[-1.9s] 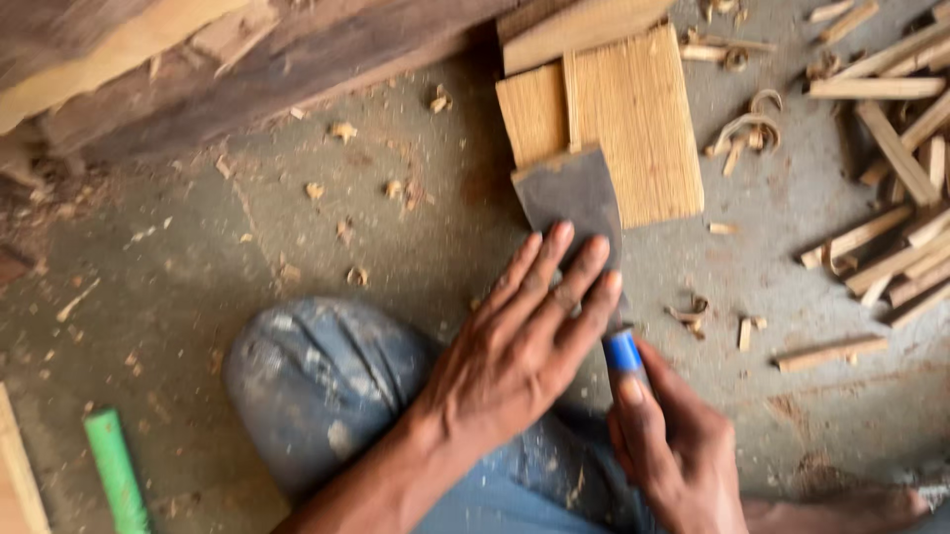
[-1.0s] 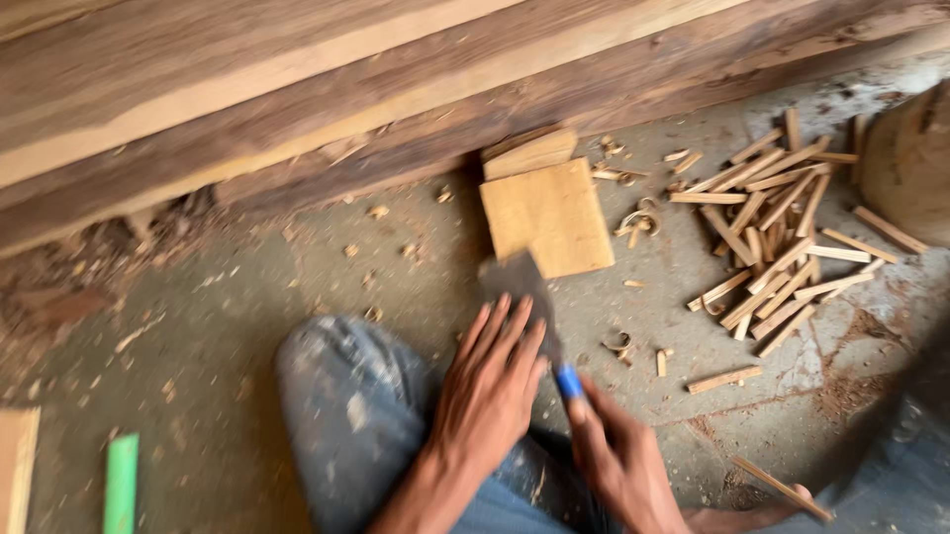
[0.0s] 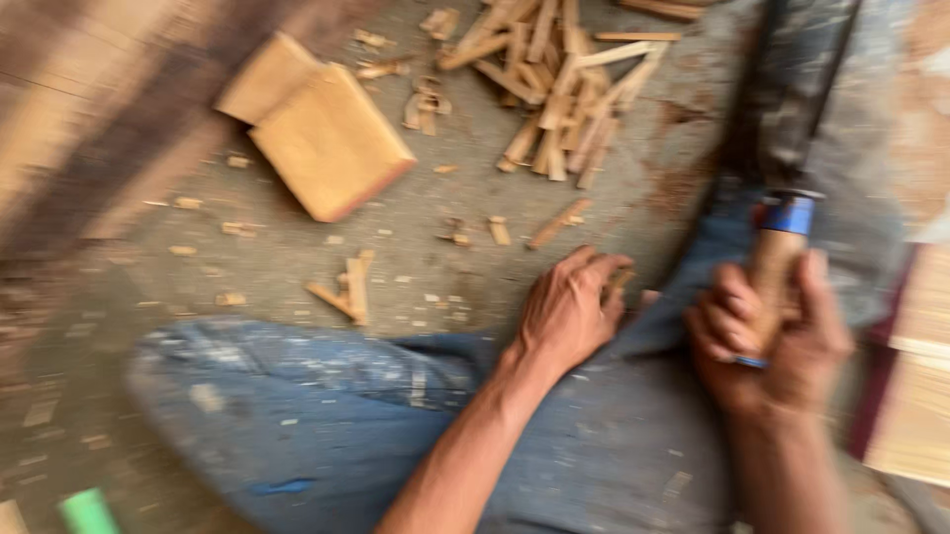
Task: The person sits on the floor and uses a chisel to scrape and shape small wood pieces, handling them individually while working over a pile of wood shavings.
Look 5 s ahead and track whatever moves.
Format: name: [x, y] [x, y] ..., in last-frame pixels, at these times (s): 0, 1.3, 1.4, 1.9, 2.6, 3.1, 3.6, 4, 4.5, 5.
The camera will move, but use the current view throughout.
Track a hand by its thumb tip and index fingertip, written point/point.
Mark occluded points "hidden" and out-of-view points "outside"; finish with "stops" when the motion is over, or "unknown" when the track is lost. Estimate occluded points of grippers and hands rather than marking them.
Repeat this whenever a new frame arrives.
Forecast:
wide chisel with blue-collared wooden handle: [794, 181] [726, 197] [726, 193] [713, 190] [423, 279] [399, 268] [403, 271] [399, 250] [391, 245] [360, 219]
small thin wood strip: [620, 279] [344, 176] [340, 172] [318, 138] [306, 135] stops
left hand: [621, 289]/[622, 264] [336, 203]/[332, 194] [338, 205]/[333, 195] [325, 149]/[316, 149] [356, 266]/[327, 221] [366, 271]/[374, 236] [354, 256]/[372, 233] [380, 248]/[375, 212] [401, 265]/[362, 205] [387, 247]/[335, 198]
right hand: [824, 259]/[764, 228] [714, 271]/[714, 311] [716, 265]/[709, 314] [730, 260]/[691, 253] [452, 339]/[457, 290] [418, 315]/[431, 280] [420, 311]/[428, 297] [411, 283]/[415, 275] [416, 276]/[420, 295] [389, 254]/[399, 281]

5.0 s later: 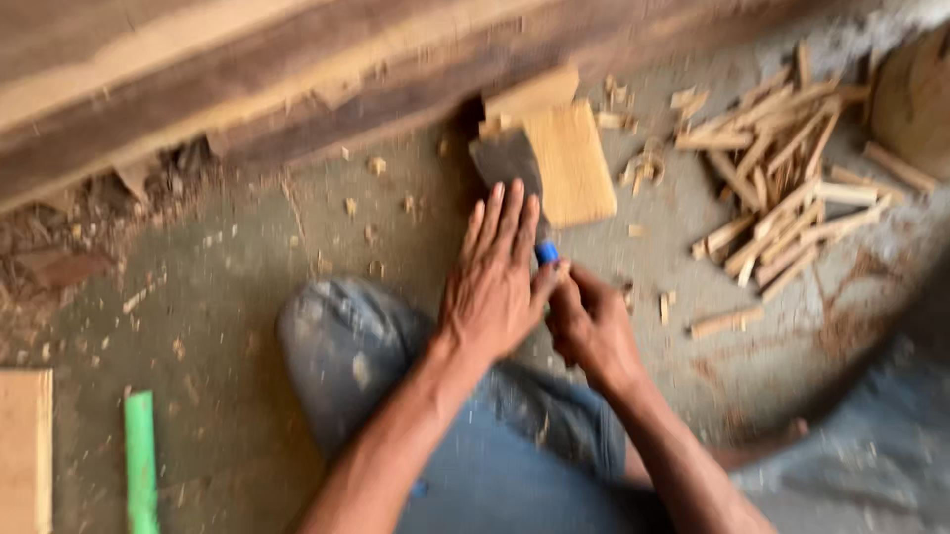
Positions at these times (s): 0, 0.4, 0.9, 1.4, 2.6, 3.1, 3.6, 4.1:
wide chisel with blue-collared wooden handle: [542, 234] [582, 302] [648, 303] [641, 306] [590, 300] [572, 281] stops
small thin wood strip: [530, 137] [526, 134] [523, 129] [528, 162] [535, 148] stops
left hand: [565, 272]/[528, 206] [540, 244]/[524, 211] [503, 152]/[501, 128] [531, 161]/[521, 168] [536, 176]/[506, 173] [577, 316]/[562, 249] [591, 295]/[566, 222] [592, 293]/[566, 227]
right hand: [558, 277]/[545, 302] [600, 349]/[586, 330] [634, 375]/[634, 349] [626, 377]/[632, 346] [601, 362]/[602, 323] [585, 325]/[574, 334] [585, 306]/[575, 317] [588, 300]/[578, 314]

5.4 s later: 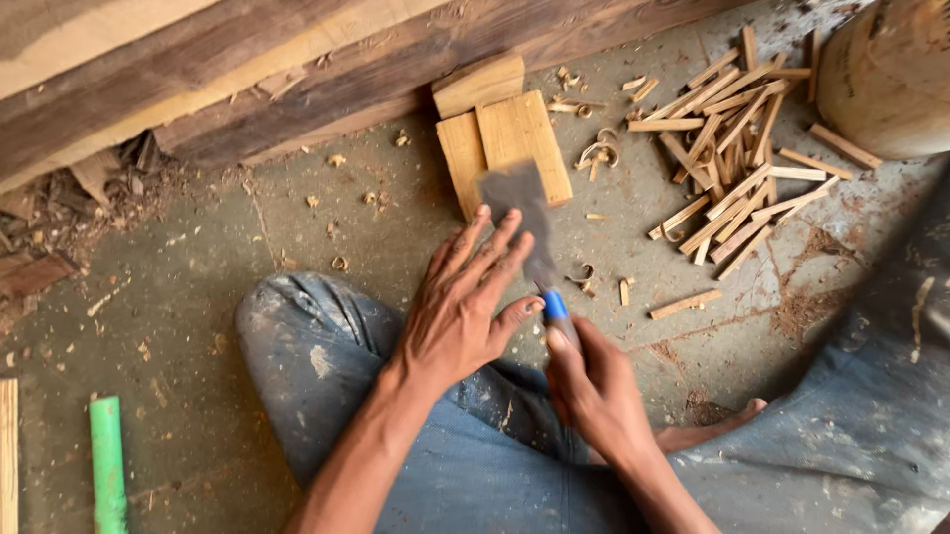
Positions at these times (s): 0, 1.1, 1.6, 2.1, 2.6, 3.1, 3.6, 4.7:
wide chisel with blue-collared wooden handle: [546, 282] [582, 230] [648, 289] [585, 303] [540, 273] [538, 280] [525, 219] [626, 285]
left hand: [533, 297]/[518, 232] [509, 226]/[489, 191] [491, 145]/[481, 148] [486, 149]/[478, 152] [496, 144]/[483, 152] [549, 325]/[521, 250] [534, 257]/[507, 185] [506, 153]/[491, 158]
right hand: [554, 334]/[549, 351] [593, 271]/[571, 304] [642, 341]/[619, 353] [578, 365]/[582, 360] [548, 326]/[558, 285] [555, 328]/[560, 299] [536, 266]/[538, 246] [618, 338]/[624, 310]

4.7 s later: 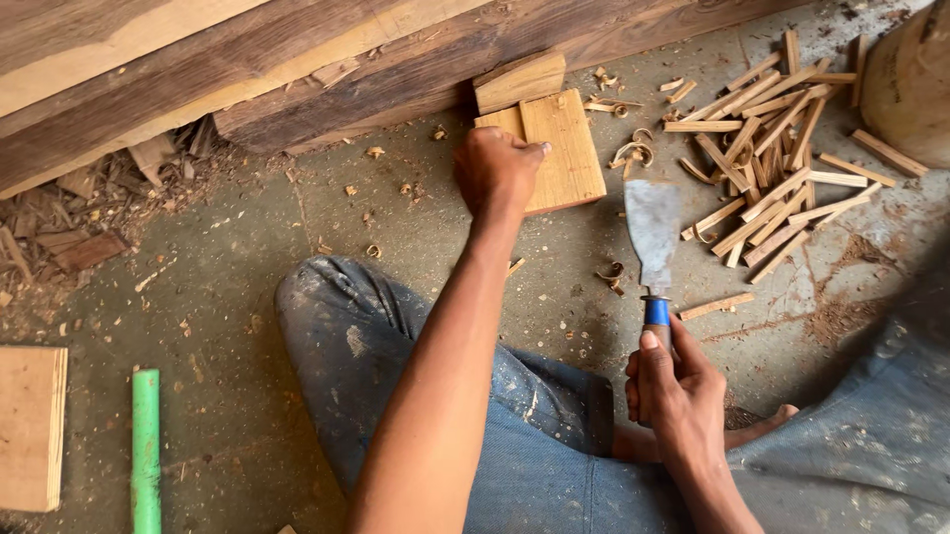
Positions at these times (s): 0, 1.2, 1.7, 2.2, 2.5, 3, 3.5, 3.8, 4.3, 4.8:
wide chisel with blue-collared wooden handle: [656, 286] [568, 275] [569, 278] [568, 278] [566, 289] [563, 229] [551, 210] [563, 247] [605, 252] [640, 261]
small thin wood strip: [525, 132] [527, 133] [530, 133] [526, 137] [526, 137] [526, 137] [526, 137] [526, 137] [526, 137] [558, 145]
left hand: [540, 151]/[525, 156] [528, 147]/[513, 150] [529, 145]/[516, 151] [574, 308]/[556, 241] [576, 325]/[554, 243] [572, 271]/[549, 201] [562, 232]/[543, 170] [576, 273]/[555, 210] [522, 219]/[507, 195] [551, 161]/[549, 160]
right hand: [647, 338]/[653, 312] [576, 329]/[587, 288] [577, 329]/[585, 293] [582, 326]/[587, 293] [575, 330]/[586, 303] [575, 271]/[573, 249] [559, 243]/[551, 238] [573, 289]/[579, 260] [636, 289]/[590, 272] [671, 302]/[620, 281]

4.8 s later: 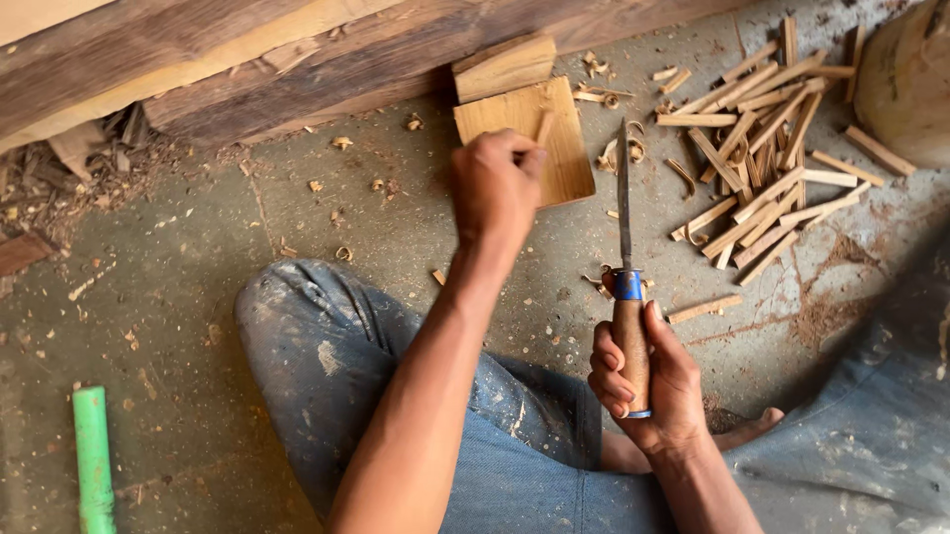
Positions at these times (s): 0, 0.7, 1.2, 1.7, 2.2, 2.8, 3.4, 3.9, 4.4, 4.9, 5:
wide chisel with blue-collared wooden handle: [626, 261] [605, 291] [552, 290] [544, 268] [546, 213] [706, 291] [668, 295] [605, 307] [552, 276] [545, 227] [544, 221]
small thin wood strip: [542, 135] [507, 130] [513, 124] [513, 124] [506, 123] [498, 122] [489, 127] [505, 127] stops
left hand: [533, 151]/[530, 150] [495, 113]/[492, 122] [523, 297]/[518, 244] [544, 310]/[522, 221] [544, 224]/[522, 160] [514, 144]/[491, 139] [491, 133]/[482, 142] [496, 181]/[491, 174] [559, 313]/[549, 249] [557, 256]/[542, 186] [559, 254]/[542, 182]
right hand: [659, 305]/[606, 281] [618, 341]/[597, 316] [564, 344]/[566, 307] [553, 318]/[564, 288] [555, 252]/[546, 234] [692, 353]/[676, 338] [654, 359]/[661, 317] [614, 377]/[626, 315] [563, 331]/[561, 297] [558, 267]/[555, 246] [554, 256]/[553, 235]

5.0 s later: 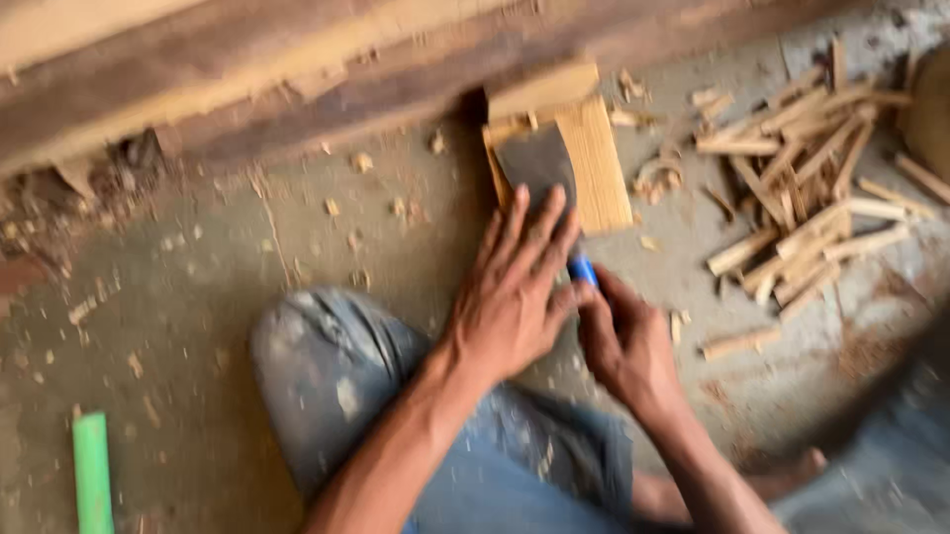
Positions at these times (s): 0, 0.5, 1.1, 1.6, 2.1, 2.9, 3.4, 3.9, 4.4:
wide chisel with blue-collared wooden handle: [574, 249] [586, 324] [583, 248] [611, 345] [712, 375] [735, 369] [735, 363] [761, 369] [949, 434]
small thin wood strip: [536, 150] [536, 150] [536, 150] [536, 150] [536, 150] [655, 401] [679, 432] [680, 386] [670, 380]
left hand: [590, 286]/[574, 209] [608, 371]/[582, 292] [605, 295]/[569, 212] [634, 402]/[597, 320] [572, 270]/[544, 220] [603, 408]/[615, 354] [628, 437]/[662, 399] [604, 370]/[613, 351] [670, 373]/[643, 364]
right hand: [584, 287]/[581, 262] [600, 374]/[590, 342] [600, 293]/[578, 267] [628, 398]/[619, 361] [724, 455]/[682, 397] [721, 452]/[698, 394] [703, 433]/[698, 385] [735, 449]/[726, 395] [929, 529]/[899, 494]

